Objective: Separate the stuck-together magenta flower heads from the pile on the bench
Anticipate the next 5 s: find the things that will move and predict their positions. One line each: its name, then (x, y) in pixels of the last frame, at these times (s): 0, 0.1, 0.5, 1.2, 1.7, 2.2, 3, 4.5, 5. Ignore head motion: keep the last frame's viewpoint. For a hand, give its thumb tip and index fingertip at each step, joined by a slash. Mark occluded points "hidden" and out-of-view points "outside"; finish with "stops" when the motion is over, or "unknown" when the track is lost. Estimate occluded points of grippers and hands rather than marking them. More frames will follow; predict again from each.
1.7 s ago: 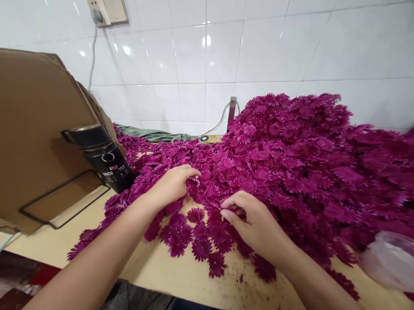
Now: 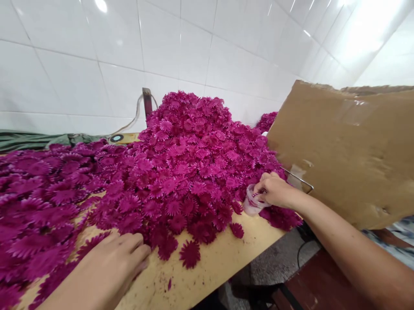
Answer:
stack of magenta flower heads: (261, 192) (259, 194) (205, 191) (155, 211) (156, 213) (174, 202) (148, 213) (149, 216) (168, 217)
right hand: (257, 195)/(255, 198) (259, 189)/(257, 192) (200, 193)/(199, 200) (154, 215)/(154, 220) (147, 216)/(151, 222) (168, 208)/(163, 207) (149, 202)/(139, 206) (151, 202)/(146, 216) (158, 217)/(160, 226)

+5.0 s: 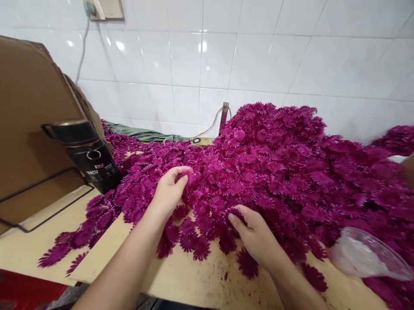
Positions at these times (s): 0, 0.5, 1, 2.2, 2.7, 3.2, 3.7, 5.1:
stack of magenta flower heads: (235, 214) (225, 200) (217, 202) (215, 217) (226, 204) (217, 200) (224, 201) (225, 207)
left hand: (191, 178)/(194, 172) (221, 199)/(223, 192) (214, 187)/(214, 193) (196, 178)/(199, 181) (195, 189)/(200, 187) (219, 203)/(222, 196) (215, 200)/(223, 210) (225, 210)/(231, 206)
right hand: (228, 210)/(227, 218) (229, 192)/(233, 209) (213, 203)/(214, 205) (216, 213)/(214, 220) (225, 201)/(220, 199) (222, 191)/(218, 196) (222, 203)/(221, 195) (230, 209)/(229, 200)

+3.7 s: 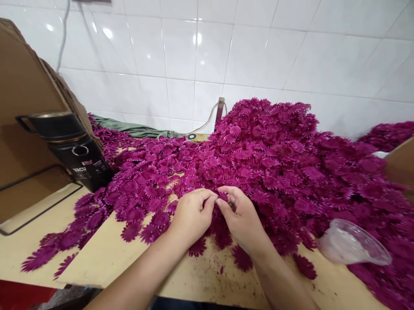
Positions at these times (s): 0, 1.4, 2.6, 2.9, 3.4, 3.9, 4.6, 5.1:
stack of magenta flower heads: (220, 197) (221, 203) (196, 203) (208, 205) (206, 199) (196, 197) (202, 202) (201, 204)
left hand: (212, 196)/(219, 206) (221, 206)/(227, 202) (204, 201)/(196, 219) (211, 205)/(210, 214) (208, 201)/(200, 214) (202, 196)/(194, 210) (200, 207)/(200, 218) (202, 206)/(205, 206)
right hand: (218, 200)/(217, 192) (226, 205)/(225, 196) (227, 185)/(230, 177) (204, 213)/(200, 204) (226, 175)/(224, 188) (198, 203)/(197, 200) (219, 181)/(215, 187) (206, 203)/(203, 196)

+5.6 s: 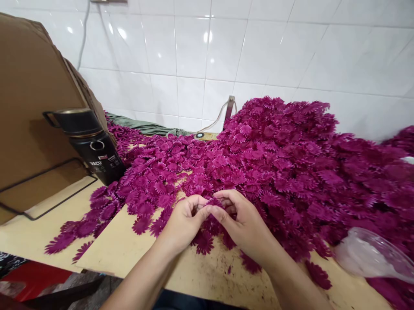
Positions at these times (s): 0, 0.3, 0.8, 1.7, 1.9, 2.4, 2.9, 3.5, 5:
stack of magenta flower heads: (213, 204) (209, 200) (205, 201) (212, 204) (211, 203) (196, 200) (204, 202) (207, 200) (210, 205)
left hand: (217, 206)/(209, 214) (214, 198)/(200, 214) (207, 202)/(202, 209) (213, 203)/(211, 216) (209, 203)/(205, 215) (188, 197)/(183, 211) (203, 201)/(199, 207) (204, 202)/(205, 215) (204, 202)/(202, 216)
right hand: (213, 207)/(213, 200) (207, 212)/(212, 206) (249, 175)/(247, 177) (211, 208)/(213, 212) (214, 201)/(216, 208) (243, 177)/(246, 185) (223, 191)/(223, 182) (208, 206)/(205, 203) (219, 197)/(218, 202)

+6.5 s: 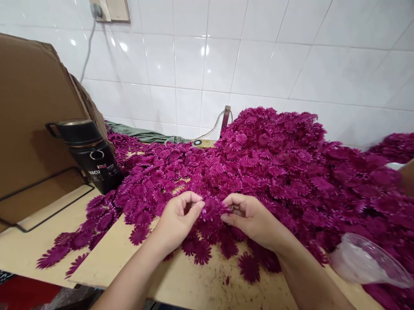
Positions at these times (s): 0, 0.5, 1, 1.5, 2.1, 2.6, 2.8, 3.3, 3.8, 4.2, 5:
stack of magenta flower heads: (211, 208) (202, 202) (201, 198) (213, 207) (207, 202) (205, 205) (206, 200) (204, 206) (207, 214) (206, 206) (206, 232)
left hand: (203, 203)/(201, 209) (197, 198)/(196, 204) (197, 191)/(191, 205) (210, 203)/(210, 205) (213, 193)/(200, 209) (207, 200)/(201, 209) (204, 197)/(200, 206) (204, 206)/(203, 208) (209, 211)/(207, 219) (211, 197)/(200, 215) (202, 215)/(192, 228)
right hand: (222, 217)/(224, 214) (225, 210)/(229, 215) (206, 199)/(206, 192) (211, 216)/(208, 194) (202, 209)/(205, 204) (219, 179)/(216, 181) (222, 171)/(217, 171) (219, 202)/(215, 190) (208, 224)/(207, 209) (201, 214)/(201, 206) (245, 166)/(243, 167)

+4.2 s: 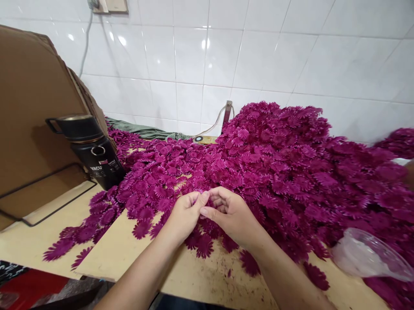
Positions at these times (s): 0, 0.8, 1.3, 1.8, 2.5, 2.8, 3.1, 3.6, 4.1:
stack of magenta flower heads: (208, 201) (208, 226) (203, 205) (210, 205) (210, 209) (208, 205) (208, 203) (193, 209) (204, 208)
left hand: (213, 192)/(202, 210) (204, 210)/(195, 222) (205, 199)/(191, 213) (210, 202)/(201, 216) (210, 208)/(202, 218) (209, 197)/(198, 215) (211, 204)/(204, 214) (196, 212)/(187, 222) (206, 199)/(195, 215)
right hand: (203, 209)/(203, 201) (247, 161)/(245, 163) (206, 205)/(208, 207) (218, 186)/(220, 197) (219, 197)/(218, 187) (207, 216)/(211, 204) (214, 202)/(207, 209) (256, 171)/(254, 165) (203, 208)/(203, 213)

